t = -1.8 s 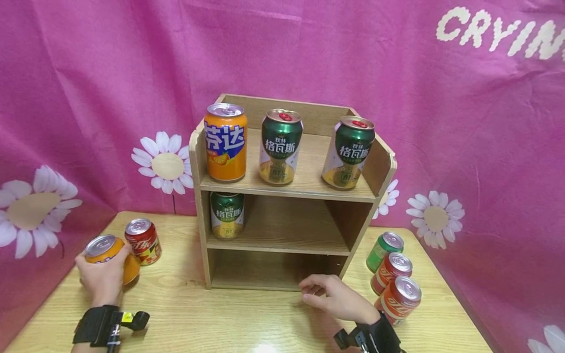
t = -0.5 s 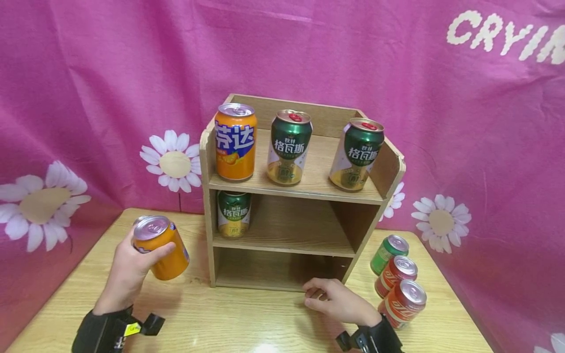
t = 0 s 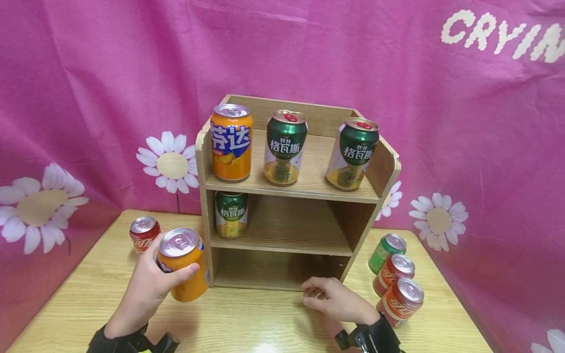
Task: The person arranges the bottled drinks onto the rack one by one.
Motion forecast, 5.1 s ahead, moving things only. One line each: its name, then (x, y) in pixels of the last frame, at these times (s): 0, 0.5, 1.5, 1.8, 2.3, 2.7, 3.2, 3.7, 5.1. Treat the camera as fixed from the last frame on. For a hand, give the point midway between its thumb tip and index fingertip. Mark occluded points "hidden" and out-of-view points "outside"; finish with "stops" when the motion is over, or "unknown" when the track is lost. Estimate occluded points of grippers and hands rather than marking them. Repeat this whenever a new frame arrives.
orange Fanta can: (184, 264) (242, 255) (272, 227) (273, 225) (274, 221) (275, 220) stops
left hand: (201, 245) (257, 239) (284, 210) (283, 205) (283, 199) (285, 198) (282, 208) stops

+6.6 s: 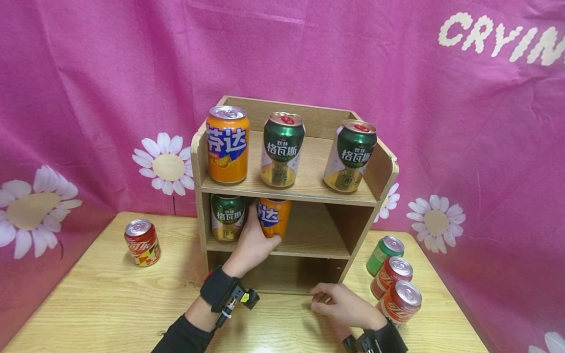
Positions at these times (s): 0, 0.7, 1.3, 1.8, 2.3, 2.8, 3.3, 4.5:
left hand: (273, 214) (274, 212) (273, 213) (274, 214) (275, 214) (275, 214) (275, 214) (244, 274)
right hand: (312, 296) (312, 296) (313, 297) (313, 296) (313, 297) (313, 297) (314, 297) (335, 306)

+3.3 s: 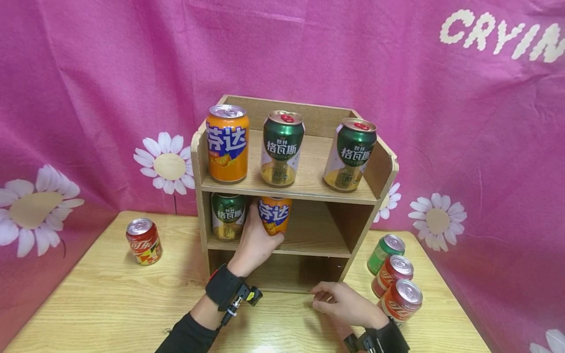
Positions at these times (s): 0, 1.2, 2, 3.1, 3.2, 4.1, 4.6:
red Coca-Cola can: (402, 302) (402, 302) (402, 302) (395, 305) (393, 305) (375, 308) (354, 307)
left hand: (275, 213) (245, 272) (198, 251) (199, 244) stops
right hand: (314, 295) (336, 305) unknown

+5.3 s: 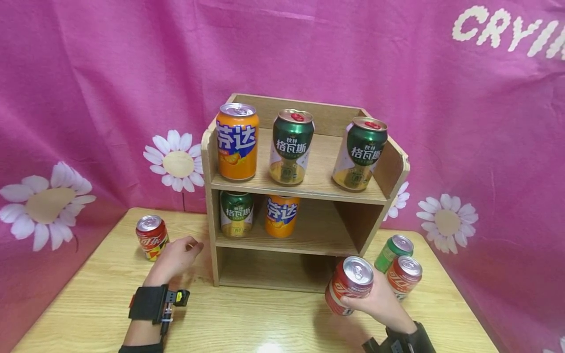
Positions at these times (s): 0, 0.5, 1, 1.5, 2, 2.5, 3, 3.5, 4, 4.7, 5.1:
red Coca-Cola can: (350, 285) (344, 272) (343, 260) (342, 242) (338, 230) (335, 225) (334, 223) stops
right hand: (344, 277) (335, 261) (338, 247) (338, 228) (334, 215) (337, 209) (336, 210) (333, 211) (330, 215) (330, 220) (331, 221)

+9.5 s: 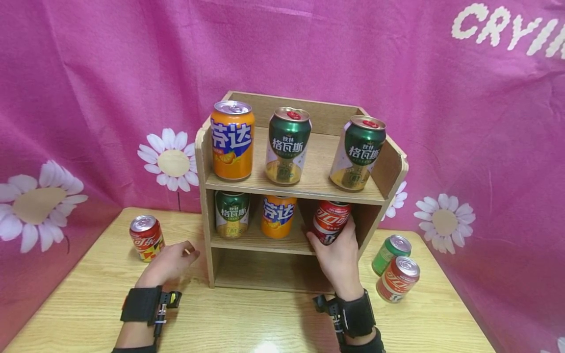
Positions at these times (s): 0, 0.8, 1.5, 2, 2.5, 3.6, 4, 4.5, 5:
right hand: (329, 220) (331, 221) (330, 222) (331, 220) (329, 242) (396, 256) (397, 258) stops

